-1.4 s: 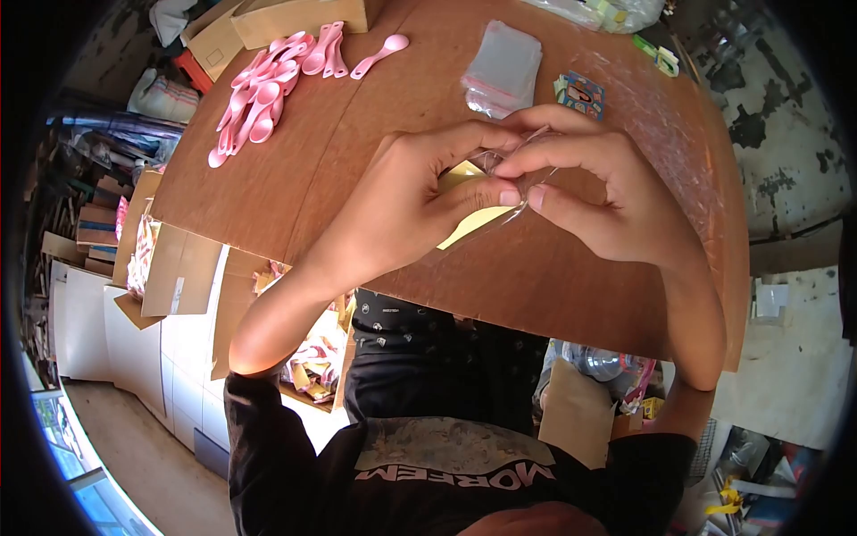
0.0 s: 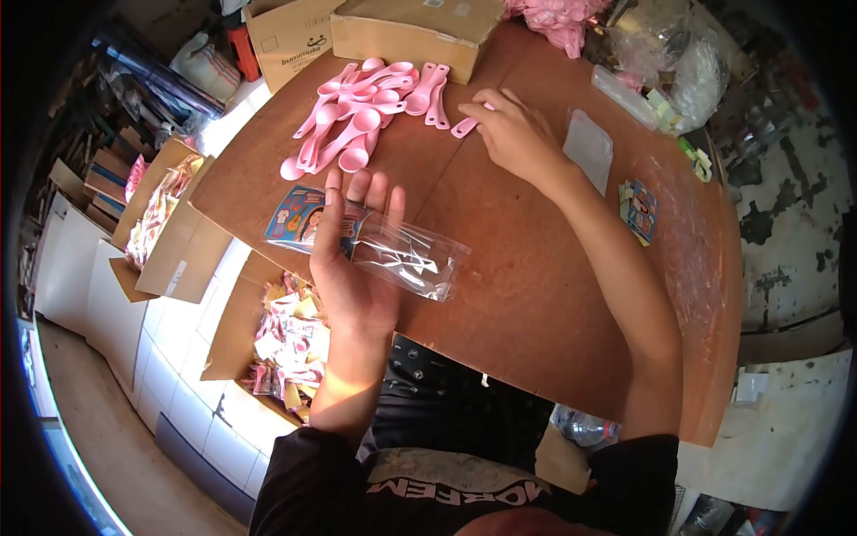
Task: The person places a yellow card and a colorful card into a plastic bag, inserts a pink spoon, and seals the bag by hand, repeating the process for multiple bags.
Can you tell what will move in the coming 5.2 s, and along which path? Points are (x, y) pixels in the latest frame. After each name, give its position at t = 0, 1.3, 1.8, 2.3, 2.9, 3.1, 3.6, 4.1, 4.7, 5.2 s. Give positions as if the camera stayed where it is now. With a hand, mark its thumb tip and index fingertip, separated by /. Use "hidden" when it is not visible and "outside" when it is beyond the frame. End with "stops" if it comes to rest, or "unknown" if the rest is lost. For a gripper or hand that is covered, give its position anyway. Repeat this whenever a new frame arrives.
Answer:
clear plastic bag: (375, 247) (534, 328) (540, 326) (551, 337) (643, 328) (657, 296) (647, 347) (644, 368) (667, 345) (651, 332)
colorful card with yellow back: (305, 221) (482, 290) (484, 294) (494, 287) (600, 311) (633, 304) (619, 376) (621, 395) (639, 380) (634, 360)
pink plastic spoon: (470, 122) (585, 360) (586, 362) (583, 371) (677, 334) (662, 286) (626, 349) (634, 352) (644, 356) (641, 345)
left hand: (325, 197)/(337, 168) (496, 267)/(524, 250) (525, 284)/(527, 255) (541, 298)/(540, 255) (510, 286)/(512, 251) (536, 329)/(483, 246) (642, 325)/(648, 297) (649, 338)/(654, 318) (657, 329)/(667, 301) (660, 305)/(661, 287)
right hand: (486, 126)/(471, 114) (617, 382)/(628, 392) (615, 382)/(625, 393) (603, 387)/(616, 394) (705, 361)/(725, 358) (698, 305)/(703, 288) (684, 312)/(685, 291) (679, 333)/(690, 326) (780, 283)/(770, 273) (671, 335)/(676, 287)

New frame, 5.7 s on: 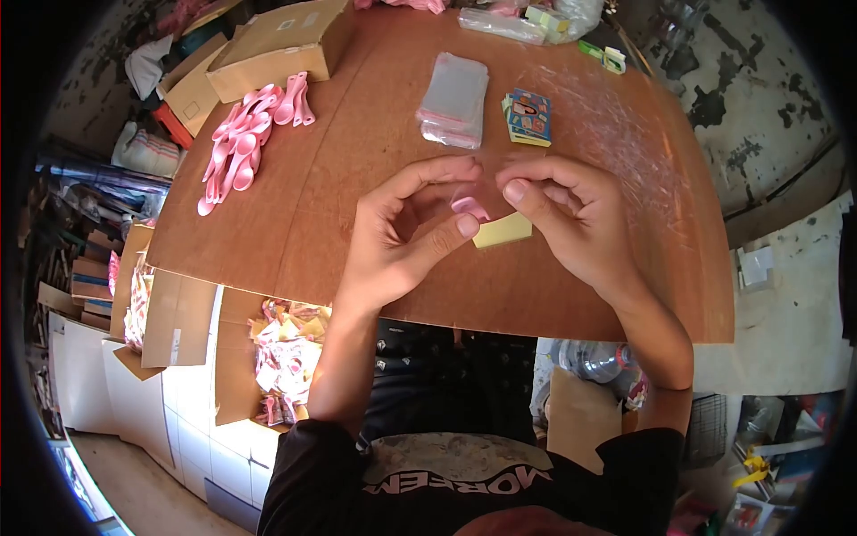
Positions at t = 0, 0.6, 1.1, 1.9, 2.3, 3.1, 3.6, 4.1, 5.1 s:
clear plastic bag: (493, 201) (500, 227) (500, 240) (496, 243) (486, 241) (269, 331) hidden hidden hidden
colorful card with yellow back: (502, 230) (494, 258) (491, 272) (489, 272) (479, 269) (265, 328) hidden hidden hidden
clear plastic bag: hidden hidden hidden hidden hidden hidden (449, 97) (450, 91) (432, 190)
left hand: (472, 218)/(465, 160) (471, 208)/(478, 185) (461, 208)/(467, 190) (472, 231)/(474, 208) (455, 238)/(457, 205) (316, 351)/(306, 326) (379, 271)/(383, 257) (401, 121)/(425, 108) (432, 168)/(438, 162)
right hand: (512, 188)/(503, 179) (529, 204)/(520, 189) (537, 219)/(525, 206) (526, 239)/(524, 217) (510, 249)/(512, 212) (474, 131)/(469, 123) (450, 103)/(457, 102) (461, 86)/(468, 87) (551, 130)/(550, 121)

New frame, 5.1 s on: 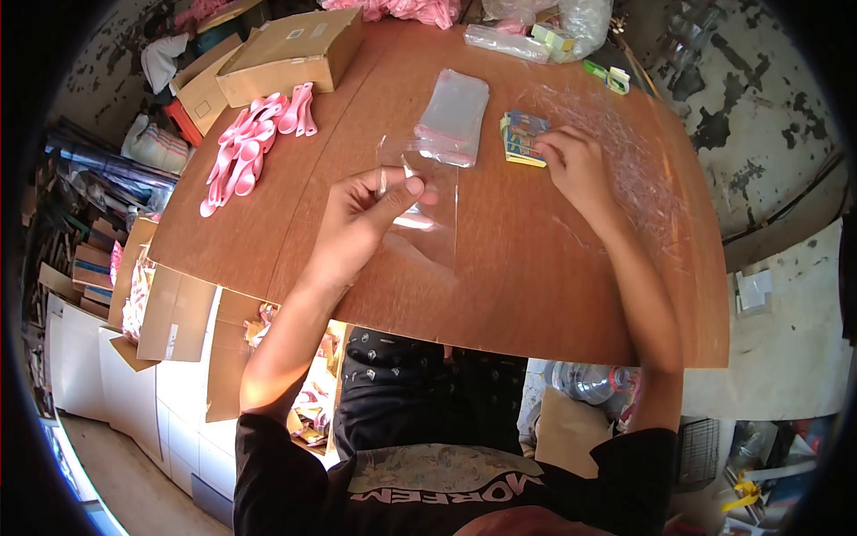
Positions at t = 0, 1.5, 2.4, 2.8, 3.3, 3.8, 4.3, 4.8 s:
clear plastic bag: (418, 208) (450, 240) (252, 259) (252, 249) (285, 232) (346, 242) (417, 261) (376, 257)
colorful card with yellow back: (528, 135) (409, 283) (203, 243) (208, 232) (242, 219) (304, 223) (378, 238) (323, 242)
pink plastic spoon: hidden hidden (268, 125) (287, 119) (330, 123) (433, 240) (482, 265) (467, 271)
pink plastic spoon: hidden hidden (263, 126) (280, 108) (316, 123) stops
left hand: (418, 186)/(425, 180) (458, 231)/(468, 188) (221, 235)/(236, 212) (235, 232)/(249, 209) (268, 210)/(282, 189) (317, 211)/(333, 188) (390, 224)/(404, 204) (325, 221)/(347, 204)
right hand: (544, 151)/(544, 141) (463, 254)/(455, 235) (337, 175)/(323, 166) (289, 138)/(293, 118) (340, 129)/(343, 114) (488, 268)/(485, 242) (481, 286)/(468, 262) (521, 303)/(521, 267)

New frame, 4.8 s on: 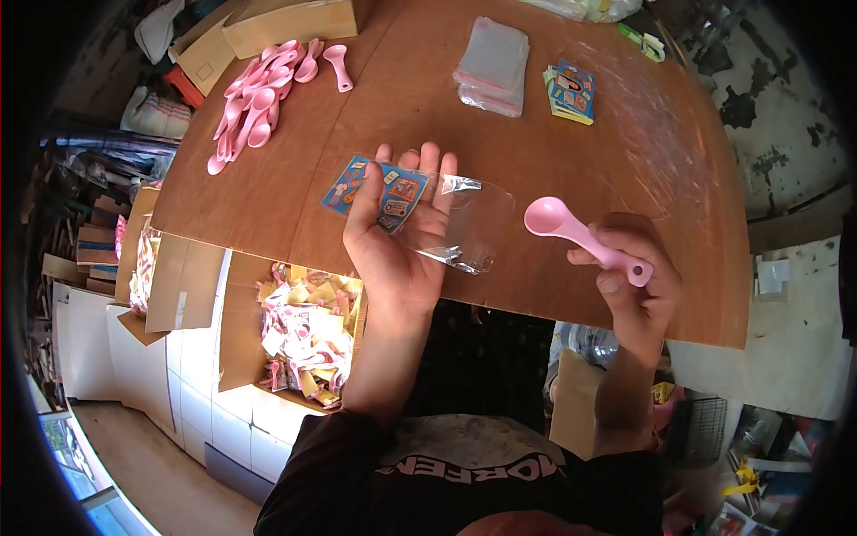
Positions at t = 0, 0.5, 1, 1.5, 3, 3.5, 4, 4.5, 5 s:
clear plastic bag: (428, 212) (432, 210) (447, 217) (486, 219) (583, 213) (580, 230) (591, 210) (587, 198) (557, 163)
colorful card with yellow back: (375, 193) (380, 192) (398, 198) (421, 209) (553, 251) (554, 270) (568, 269) (557, 229) (552, 201)
pink plastic spoon: (585, 239) (522, 228) (513, 228) (521, 232) (605, 220) (603, 219) (601, 218) (605, 190) (594, 160)
left hand: (368, 169)/(392, 150) (382, 171)/(393, 147) (409, 177)/(417, 160) (446, 187)/(460, 172) (577, 179)/(588, 165) (571, 204)/(588, 184) (536, 186)/(552, 135) (554, 167)/(560, 144) (555, 139)/(562, 114)
right hand: (601, 273)/(603, 233) (551, 259)/(558, 230) (545, 268)/(556, 219) (544, 278)/(571, 252) (615, 183)/(611, 168) (622, 182)/(625, 169) (772, 131)/(754, 121) (661, 113)/(666, 96) (579, 167)/(574, 146)

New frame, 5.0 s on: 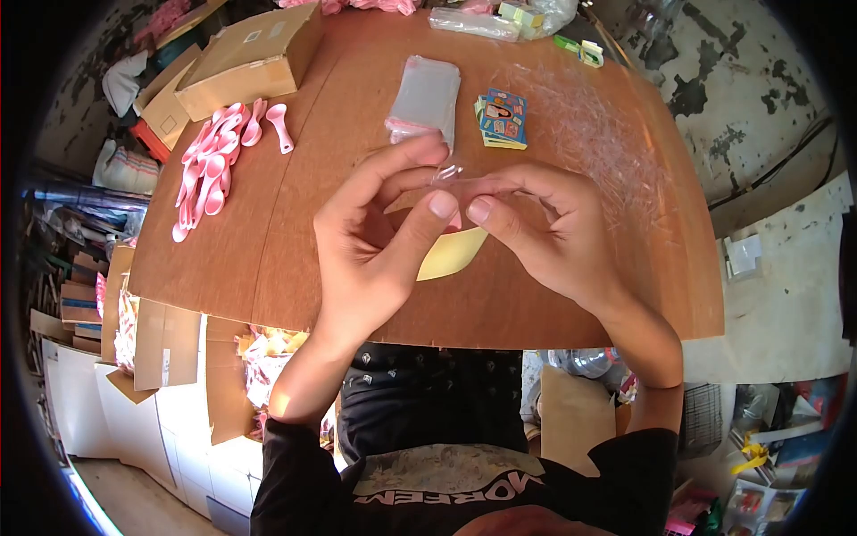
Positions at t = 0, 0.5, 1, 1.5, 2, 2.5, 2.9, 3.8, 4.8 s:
clear plastic bag: (453, 214) (461, 231) (465, 249) (463, 267) (450, 263) (415, 330) hidden hidden hidden
colorful card with yellow back: (451, 252) (449, 263) (456, 287) (448, 289) (441, 282) (411, 353) hidden hidden hidden
pink plastic spoon: (453, 222) (448, 214) (448, 230) (446, 232) (444, 228) (407, 312) hidden hidden hidden
left hand: (445, 193)/(450, 166) (433, 207)/(446, 187) (424, 226)/(440, 202) (406, 229)/(431, 222) (427, 235)/(430, 217) (406, 349)/(408, 303) (293, 373)/(278, 350) (346, 172)/(345, 172) (394, 142)/(384, 138)
right hand: (476, 213)/(472, 193) (501, 212)/(491, 195) (510, 221)/(497, 205) (508, 232)/(491, 226) (492, 250)/(482, 226) (469, 312)/(463, 258) (492, 254)/(486, 232) (425, 112)/(431, 112) (467, 103)/(469, 100)

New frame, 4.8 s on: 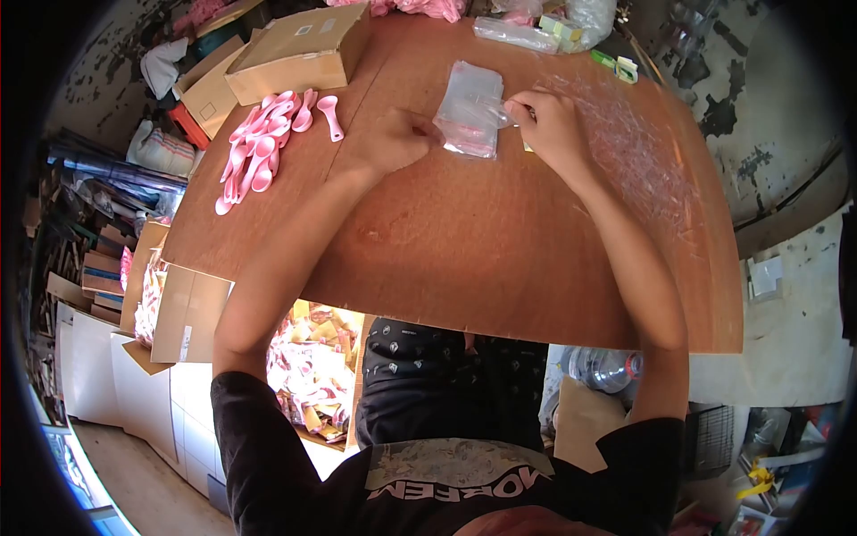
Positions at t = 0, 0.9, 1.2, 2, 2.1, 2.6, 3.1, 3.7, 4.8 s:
clear plastic bag: (471, 107) (379, 104) (393, 137) (481, 225) (482, 219) (507, 229) (436, 200) (276, 226) (382, 222)
colorful card with yellow back: hidden (544, 122) (553, 126) (515, 195) (505, 212) (489, 250) (330, 235) (234, 230) (332, 210)
pink plastic spoon: (331, 117) (331, 117) (331, 117) (331, 117) (331, 117) (331, 117) (331, 117) (331, 117) (460, 238)
left hand: (442, 138)/(432, 134) (307, 97)/(318, 87) (362, 135)/(367, 109) (486, 206)/(495, 168) (490, 209)/(499, 169) (505, 216)/(521, 191) (343, 203)/(406, 179) (227, 218)/(240, 198) (318, 193)/(333, 170)
right hand: (511, 107)/(513, 105) (555, 149)/(555, 135) (589, 135)/(590, 121) (557, 189)/(555, 176) (544, 205)/(541, 195) (512, 251)/(505, 228) (463, 196)/(439, 170) (330, 133)/(324, 120) (503, 258)/(500, 243)

